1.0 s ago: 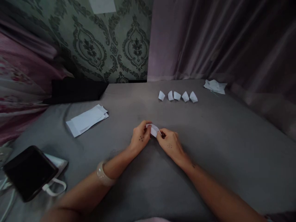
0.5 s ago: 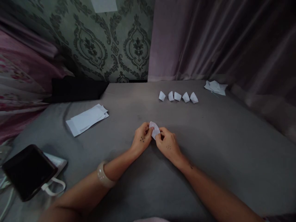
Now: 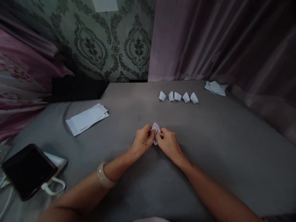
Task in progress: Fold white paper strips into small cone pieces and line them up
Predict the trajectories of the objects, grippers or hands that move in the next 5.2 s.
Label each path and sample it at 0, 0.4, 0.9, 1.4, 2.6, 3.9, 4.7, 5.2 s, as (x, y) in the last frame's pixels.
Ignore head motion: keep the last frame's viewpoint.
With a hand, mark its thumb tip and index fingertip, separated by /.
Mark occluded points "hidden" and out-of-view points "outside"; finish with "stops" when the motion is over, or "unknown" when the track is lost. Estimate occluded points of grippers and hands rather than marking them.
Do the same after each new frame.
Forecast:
folded white paper cone: (156, 131) (155, 132) (154, 135) (154, 135) (154, 135) (150, 128) (154, 95) (154, 95)
left hand: (155, 130)/(156, 131) (152, 132)/(152, 136) (152, 132)/(152, 136) (152, 133)/(151, 133) (151, 134)/(152, 132) (148, 127)/(149, 126) (146, 122)/(146, 123) (146, 123)/(147, 124)
right hand: (157, 132)/(157, 137) (157, 134)/(157, 138) (156, 133)/(155, 138) (155, 134)/(155, 138) (154, 135)/(155, 138) (152, 139)/(150, 141) (155, 100)/(153, 102) (155, 99)/(154, 101)

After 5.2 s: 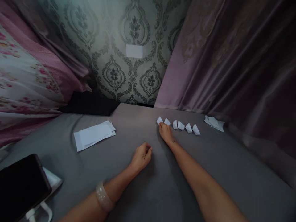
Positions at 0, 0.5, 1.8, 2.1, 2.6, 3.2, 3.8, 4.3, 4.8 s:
white paper sheet: (97, 133) (97, 133) (104, 129) (104, 128) (105, 126) (139, 133) (163, 166) (171, 161) (160, 160)
left hand: (151, 148)/(152, 149) (151, 148)/(152, 150) (113, 134)/(102, 129) (109, 132)/(102, 131) (103, 130)/(102, 127) (135, 123)/(135, 127) (158, 153)/(156, 157) (157, 157)/(158, 155) (149, 165)/(155, 162)
right hand: (160, 125)/(159, 126) (161, 129)/(161, 123) (161, 161)/(157, 157) (161, 162)/(157, 157) (162, 162)/(157, 158) (163, 161)/(158, 158) (170, 158)/(169, 166) (177, 160)/(173, 160) (171, 168)/(163, 164)

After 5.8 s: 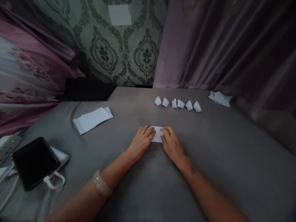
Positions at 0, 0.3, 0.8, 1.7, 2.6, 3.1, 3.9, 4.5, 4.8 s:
left hand: (150, 138)/(156, 132) (142, 141)/(151, 133) (155, 143)/(155, 139) (146, 138)/(150, 130) (150, 143)/(154, 142) (151, 136)/(150, 140) (152, 136)/(148, 134) (150, 148)/(155, 142) (146, 151)/(151, 146)
right hand: (164, 137)/(159, 131) (167, 139)/(159, 130) (166, 138)/(159, 131) (163, 135)/(163, 133) (162, 145)/(158, 142) (161, 135)/(164, 140) (161, 135)/(165, 139) (157, 147)/(154, 139) (161, 145)/(159, 139)

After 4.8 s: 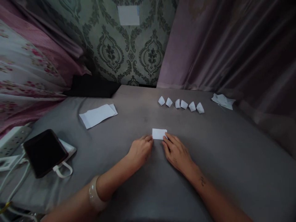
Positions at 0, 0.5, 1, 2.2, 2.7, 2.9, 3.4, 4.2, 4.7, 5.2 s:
left hand: (149, 147)/(154, 143) (153, 135)/(153, 131) (155, 135)/(156, 134) (154, 139)/(155, 137) (155, 137)/(155, 139) (154, 136)/(154, 139) (154, 136)/(153, 137) (152, 137)/(151, 137) (154, 137)/(160, 137) (152, 136)/(152, 129)
right hand: (164, 143)/(162, 137) (165, 138)/(163, 135) (166, 137)/(165, 126) (164, 139)/(159, 136) (164, 135)/(161, 137) (164, 134)/(163, 137) (163, 134)/(163, 137) (162, 133)/(164, 137) (166, 133)/(166, 135) (153, 146)/(154, 136)

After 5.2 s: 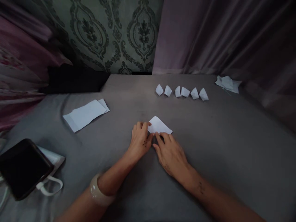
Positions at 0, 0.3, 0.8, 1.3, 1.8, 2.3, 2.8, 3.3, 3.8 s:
left hand: (151, 133)/(150, 124) (152, 134)/(148, 122) (147, 129)/(147, 121) (157, 142)/(159, 133) (158, 137)/(160, 137) (157, 140)/(161, 137) (155, 146)/(157, 140) (153, 151)/(157, 144) (154, 152)/(157, 146)
right hand: (154, 145)/(154, 133) (155, 144)/(158, 133) (162, 138)/(159, 134) (167, 132)/(159, 132) (172, 140)/(161, 137) (168, 131)/(158, 125) (162, 129)/(160, 130) (162, 128)/(160, 129) (161, 127)/(160, 128)

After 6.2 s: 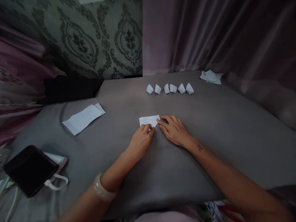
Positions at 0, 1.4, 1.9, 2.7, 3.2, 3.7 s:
left hand: (149, 136)/(155, 129) (148, 127)/(147, 131) (147, 126)/(147, 128) (145, 125)/(144, 127) (145, 124)/(143, 127) (144, 123)/(142, 125)
right hand: (161, 127)/(157, 120) (159, 134)/(151, 132) (163, 131)/(152, 126) (157, 132)/(149, 132) stops

